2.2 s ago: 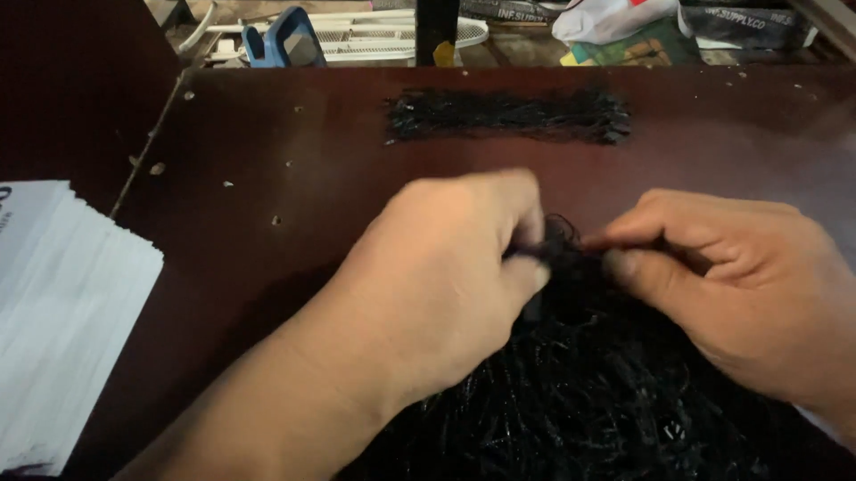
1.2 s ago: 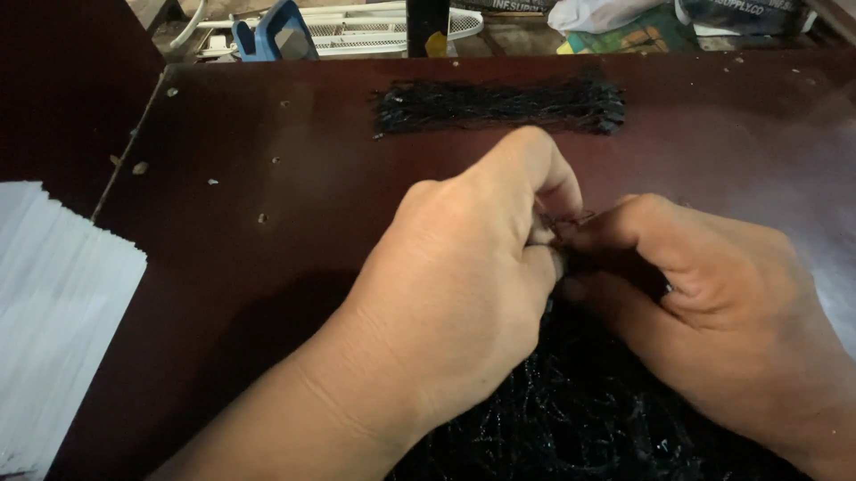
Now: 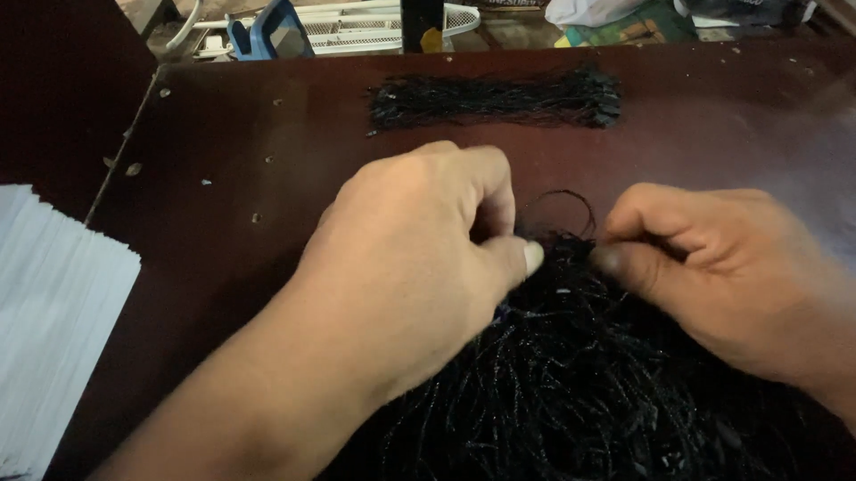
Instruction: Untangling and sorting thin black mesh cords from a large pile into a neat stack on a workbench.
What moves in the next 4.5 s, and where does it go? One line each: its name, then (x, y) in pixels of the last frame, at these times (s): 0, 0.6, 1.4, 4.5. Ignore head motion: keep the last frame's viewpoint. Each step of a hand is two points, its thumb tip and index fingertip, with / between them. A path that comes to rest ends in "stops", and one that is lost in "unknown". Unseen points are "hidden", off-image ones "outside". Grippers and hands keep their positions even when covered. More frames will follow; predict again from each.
thin black cord: hidden (606, 252) (593, 216) hidden
left hand: (532, 253)/(492, 264) (627, 278)/(599, 282) (501, 260)/(545, 283) (478, 196)/(490, 231)
right hand: (596, 251)/(604, 267) (614, 249)/(620, 261) (633, 192)/(619, 206) unknown

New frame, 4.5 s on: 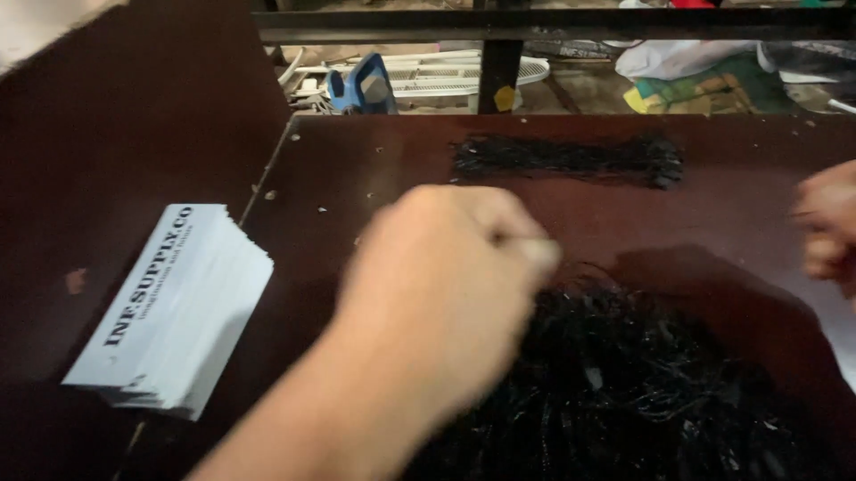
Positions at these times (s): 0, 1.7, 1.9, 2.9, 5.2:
left hand: (554, 256)/(560, 283) (454, 175)/(436, 200) (469, 186)/(442, 223) (473, 193)/(451, 223) (491, 285)/(481, 276)

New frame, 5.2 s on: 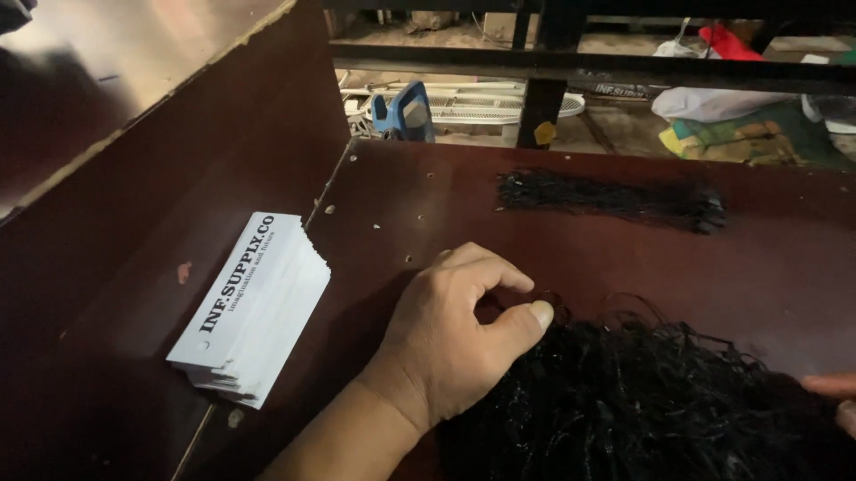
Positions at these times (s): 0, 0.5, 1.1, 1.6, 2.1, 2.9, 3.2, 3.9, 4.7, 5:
thin black cord: hidden hidden (800, 385) (800, 350) (845, 306) (728, 290) (819, 364) (827, 295) (805, 268) (725, 267)
left hand: (544, 308)/(531, 300) (544, 309)/(533, 295) (632, 342)/(621, 311) (614, 367)/(610, 348) (828, 369)/(800, 387) (631, 296)/(625, 330) (744, 351)/(684, 302) outside/(846, 248) (795, 293)/(791, 311) (632, 277)/(637, 307)

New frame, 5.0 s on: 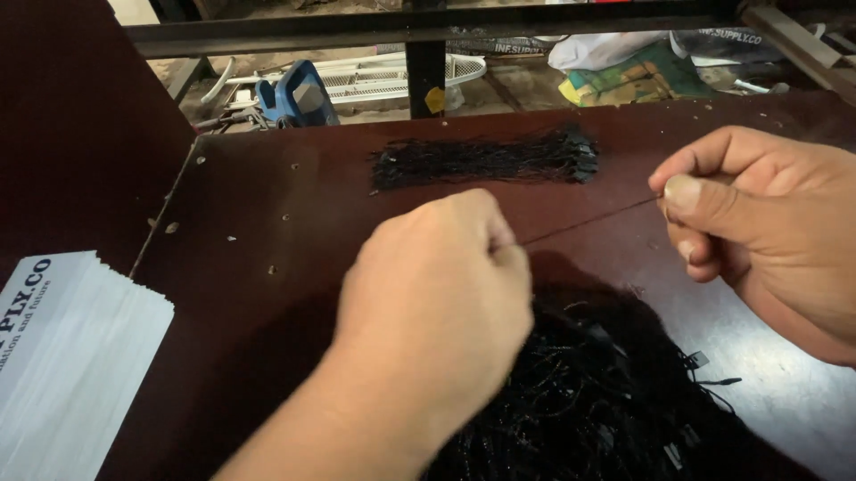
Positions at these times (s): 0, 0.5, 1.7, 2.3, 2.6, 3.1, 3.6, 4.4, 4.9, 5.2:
thin black cord: (588, 222) (615, 231) (490, 148) hidden hidden hidden hidden hidden hidden hidden
thin black cord: hidden hidden hidden hidden hidden hidden (516, 267) (553, 257) (579, 257) (585, 238)
left hand: (491, 255)/(502, 286) (614, 257)/(610, 281) (386, 155)/(387, 171) (347, 177)/(340, 185) (457, 277)/(449, 281) (460, 280)/(475, 283) (511, 283)/(500, 261) (467, 281)/(415, 317) (576, 285)/(544, 320) (521, 275)/(515, 305)
right hand: (670, 190)/(661, 188) (603, 177)/(610, 185) (596, 132)/(589, 145) (623, 181)/(605, 173) (563, 313)/(528, 291) (571, 258)/(553, 248) (520, 296)/(523, 267) (591, 248)/(594, 234) (603, 232)/(613, 232) (731, 156)/(714, 150)

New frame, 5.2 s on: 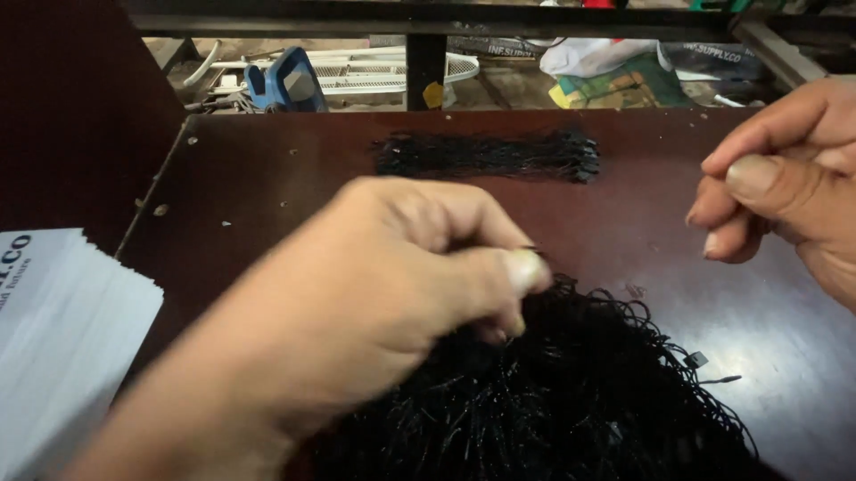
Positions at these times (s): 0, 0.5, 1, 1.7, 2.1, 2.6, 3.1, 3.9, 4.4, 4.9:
thin black cord: (598, 235) (614, 197) (623, 201) (548, 205) (503, 167) (496, 176) hidden hidden hidden hidden
left hand: (542, 269)/(537, 298) (549, 206)/(564, 228) (450, 273)/(495, 299) (422, 196)/(442, 235) (379, 167)/(394, 186) (387, 174)/(386, 184) (358, 169)/(360, 159) (486, 354)/(486, 304) (489, 337)/(500, 343) (509, 284)/(531, 284)
right hand: (735, 163)/(717, 157) (665, 210)/(604, 215) (791, 124)/(757, 118) (671, 198)/(660, 194) (616, 156)/(617, 171) (607, 170)/(601, 182) (637, 173)/(621, 162) (571, 329)/(550, 315) (624, 322)/(579, 336) (559, 292)/(563, 288)

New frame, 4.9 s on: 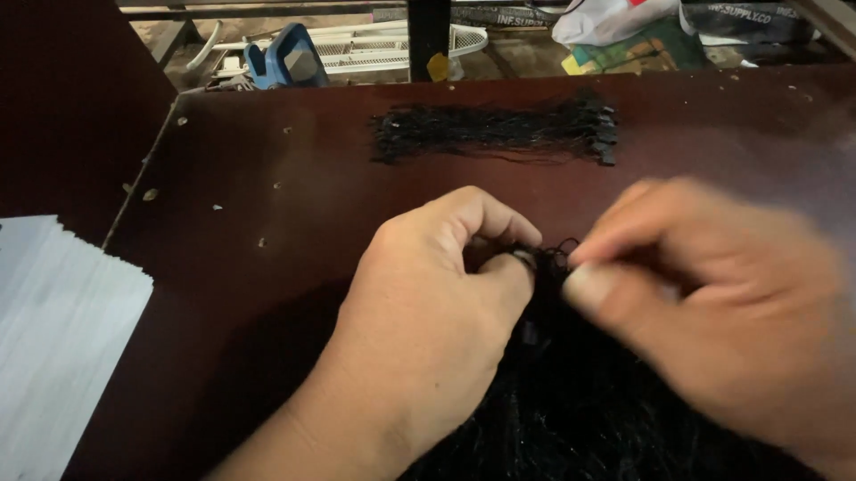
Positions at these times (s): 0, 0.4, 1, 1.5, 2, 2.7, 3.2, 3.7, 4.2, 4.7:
thin black cord: hidden hidden hidden hidden (585, 298) (640, 232) (715, 123) (522, 148) (498, 141) hidden
left hand: (520, 262)/(544, 262) (536, 270)/(538, 256) (519, 280)/(536, 276) (547, 220)/(524, 194) (548, 315)/(559, 340) (493, 322)/(560, 335) (663, 265)/(666, 323) (400, 141)/(389, 188) (382, 153)/(364, 154) (346, 163)/(337, 170)
right hand: (576, 271)/(581, 266) (568, 297)/(563, 299) (560, 297)/(569, 304) (599, 295)/(599, 277) (609, 275)/(591, 272) (691, 178)/(673, 177) (775, 93)/(774, 73) (641, 138)/(646, 144) (606, 137)/(610, 142) (625, 156)/(607, 147)

